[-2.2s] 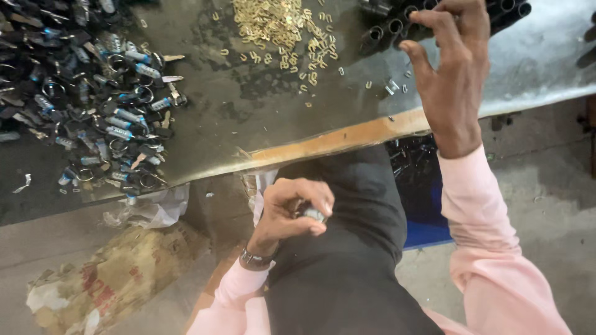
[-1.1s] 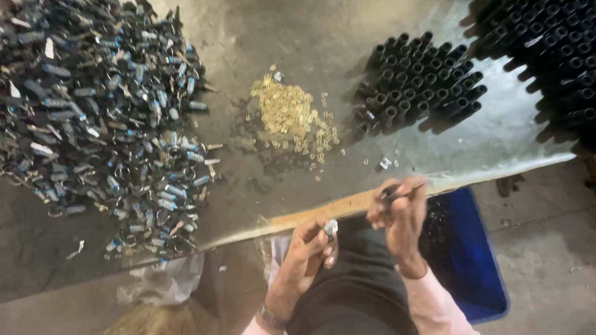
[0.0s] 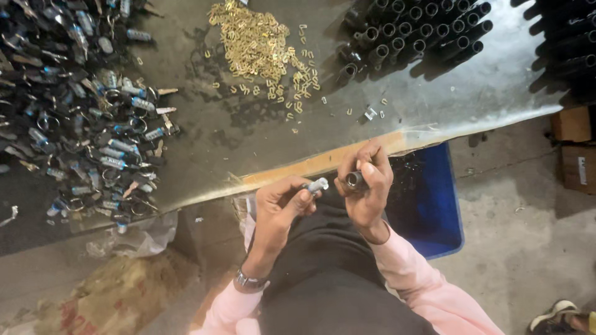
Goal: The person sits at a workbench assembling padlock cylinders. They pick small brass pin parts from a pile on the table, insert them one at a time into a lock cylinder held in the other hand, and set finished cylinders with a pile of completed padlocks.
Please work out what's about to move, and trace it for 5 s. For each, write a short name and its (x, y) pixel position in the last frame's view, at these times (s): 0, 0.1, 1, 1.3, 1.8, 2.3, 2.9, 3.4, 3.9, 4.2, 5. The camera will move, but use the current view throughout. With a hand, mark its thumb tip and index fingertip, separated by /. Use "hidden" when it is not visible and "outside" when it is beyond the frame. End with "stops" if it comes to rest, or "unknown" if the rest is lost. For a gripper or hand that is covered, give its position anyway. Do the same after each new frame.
silver and blue lock cylinder with keys: (318, 186) (322, 186) (337, 185) (329, 171) (312, 163) (308, 159) (302, 170) (318, 174) hidden hidden hidden
black tubular lock housing: (355, 180) (350, 182) (350, 180) (343, 167) (336, 159) (341, 158) (348, 155) (335, 172) (330, 183) (353, 192) (382, 182)
left hand: (308, 192)/(314, 193) (313, 191)/(317, 191) (327, 194)/(325, 188) (318, 180)/(320, 172) (303, 170)/(307, 170) (296, 168)/(310, 177) (289, 176)/(303, 179) (306, 179)/(310, 180) (316, 209)/(320, 197) (339, 208)/(343, 200) (141, 189)/(61, 138)
right hand: (368, 162)/(365, 163) (363, 166)/(360, 166) (355, 163)/(353, 170) (349, 145)/(351, 158) (343, 129)/(340, 148) (350, 127)/(345, 143) (363, 142)/(343, 149) (349, 156)/(342, 159) (332, 163)/(332, 179) (361, 174)/(361, 187) (369, 184)/(367, 171)

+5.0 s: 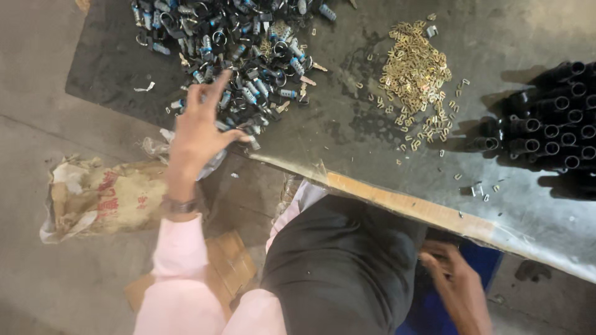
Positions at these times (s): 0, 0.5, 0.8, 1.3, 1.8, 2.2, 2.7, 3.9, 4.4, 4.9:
silver and blue lock cylinder with keys: (253, 143) (253, 143) (234, 162) (311, 204) (422, 244) (398, 229) (390, 240) (388, 228) (369, 217) (385, 204)
black tubular lock housing: (486, 143) (486, 143) (486, 143) (486, 143) (486, 143) (486, 143) (486, 143) (486, 143) (486, 143) (443, 224)
small brass clip: hidden hidden hidden hidden (403, 158) (390, 186) (374, 223) (381, 223) hidden hidden
left hand: (247, 140)/(226, 70) (214, 123)/(176, 106) (232, 154)/(219, 143) (332, 202)/(330, 194) (396, 200)/(402, 160) (352, 216)/(353, 214) (365, 224)/(372, 219) (377, 232)/(385, 219) (369, 228)/(368, 213) (369, 213)/(380, 206)
right hand: (425, 257)/(428, 244) (384, 253)/(387, 235) (356, 240)/(356, 227) (342, 223)/(374, 194) (407, 253)/(405, 230) (391, 240)/(384, 222) (379, 249)/(388, 236) (376, 240)/(383, 235) (480, 161)/(510, 159) (445, 235)/(445, 218)

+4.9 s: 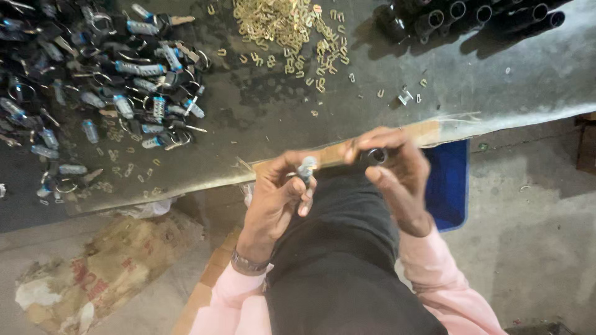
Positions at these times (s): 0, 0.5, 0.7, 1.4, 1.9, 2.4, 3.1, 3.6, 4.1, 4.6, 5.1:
silver and blue lock cylinder with keys: (306, 168) (341, 183) (351, 190) hidden hidden hidden hidden hidden hidden hidden hidden
black tubular lock housing: (372, 156) (367, 185) (368, 188) (394, 192) hidden hidden hidden hidden hidden hidden hidden
black tubular lock housing: (391, 23) (391, 23) (391, 23) (391, 23) (391, 23) (396, 38) (387, 40) stops
small silver metal piece: (405, 96) (405, 96) (405, 96) (405, 96) (405, 96) (405, 96) (405, 96) (405, 96) (405, 96) (405, 96) (325, 126)
left hand: (302, 180)/(313, 162) (331, 186)/(326, 184) (335, 193)/(334, 187) (370, 204)/(385, 188) (413, 60)/(401, 0) (395, 38)/(378, 29) unknown
right hand: (377, 170)/(372, 148) (387, 174)/(373, 170) (381, 170)/(375, 176) (400, 171)/(397, 187) (449, 165)/(456, 162) (413, 168)/(417, 166) (372, 166)/(379, 165) (376, 180)/(380, 181) (364, 179)/(370, 177) (397, 143)/(407, 140) (367, 120)/(369, 110)

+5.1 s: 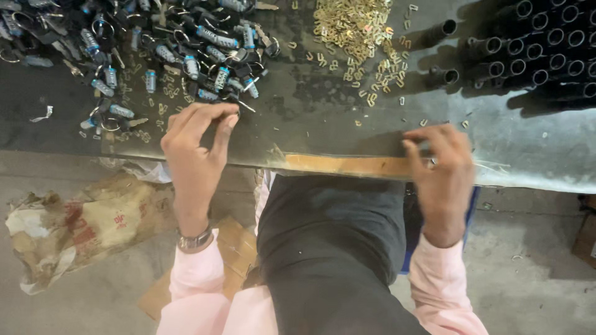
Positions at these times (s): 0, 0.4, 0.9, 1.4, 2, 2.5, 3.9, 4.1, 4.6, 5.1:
silver and blue lock cylinder with keys: hidden hidden hidden hidden hidden hidden (369, 184) (374, 201) (398, 187) (378, 183)
small silver metal piece: (365, 141) (300, 145) (181, 126) (57, 105) hidden hidden (101, 130) stops
left hand: (235, 118)/(231, 111) (262, 98)/(252, 80) (303, 148)/(302, 132) (58, 120)/(50, 105) (109, 96)/(84, 73) (134, 55)/(87, 35) (325, 162)/(326, 146) (328, 126)/(335, 103) (365, 176)/(365, 128) (343, 187)/(347, 171)
right hand: (403, 146)/(409, 137) (309, 155)/(302, 136) (348, 138)/(348, 123) (337, 149)/(337, 143) (327, 161)/(327, 157) (334, 161)/(335, 159) (351, 176)/(355, 156) (351, 197)/(359, 182) (392, 196)/(393, 176) (375, 192)/(383, 181)

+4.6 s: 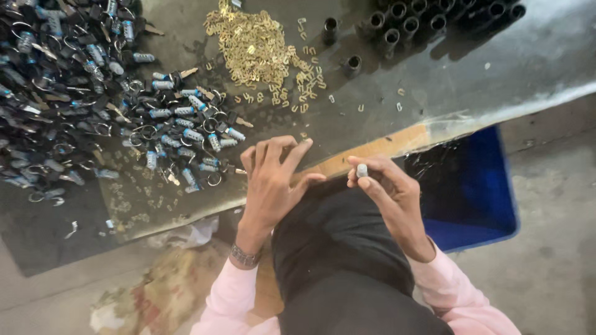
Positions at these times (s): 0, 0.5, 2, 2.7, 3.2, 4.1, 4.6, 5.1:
black tubular lock housing: (353, 65) (353, 65) (353, 65) (353, 65) (381, 176) (368, 213) (371, 215) hidden
silver and blue lock cylinder with keys: (362, 171) (349, 174) (336, 184) (299, 192) (313, 189) (353, 212) (348, 214) hidden
small brass clip: (305, 137) hidden (329, 183) hidden hidden hidden hidden hidden
left hand: (326, 175)/(305, 133) (317, 191)/(310, 177) (325, 190)/(320, 180) (305, 194)/(309, 183) (306, 199)/(320, 195) (341, 222)/(344, 215) (349, 222)/(342, 211) (240, 173)/(239, 166)
right hand: (361, 182)/(353, 163) (349, 184)/(353, 171) (341, 195)/(343, 186) (352, 80)/(351, 53) (382, 189)/(389, 161) (369, 186)/(370, 201) (378, 191)/(376, 205) (393, 199)/(386, 197)

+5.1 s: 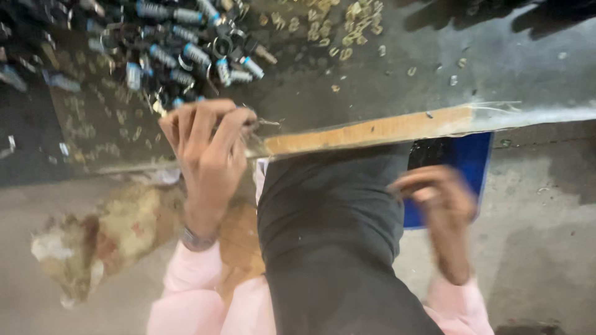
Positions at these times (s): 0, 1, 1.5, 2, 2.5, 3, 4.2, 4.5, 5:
black tubular lock housing: hidden hidden hidden hidden hidden hidden hidden (405, 167) (376, 176)
silver and blue lock cylinder with keys: hidden (389, 167) (363, 162) (368, 161) (361, 166) (360, 167) (327, 152) (339, 163) (355, 178)
left hand: (252, 120)/(254, 110) (318, 159)/(320, 153) (337, 161)/(339, 151) (337, 164)/(338, 151) (348, 166)/(347, 159) (348, 168)/(346, 161) (307, 166)/(327, 140) (330, 169)/(338, 166) (337, 180)/(337, 174)
right hand: (419, 183)/(404, 178) (396, 170)/(379, 169) (360, 175)/(360, 161) (381, 168)/(363, 152) (371, 174)/(366, 166) (371, 174)/(367, 168) unknown

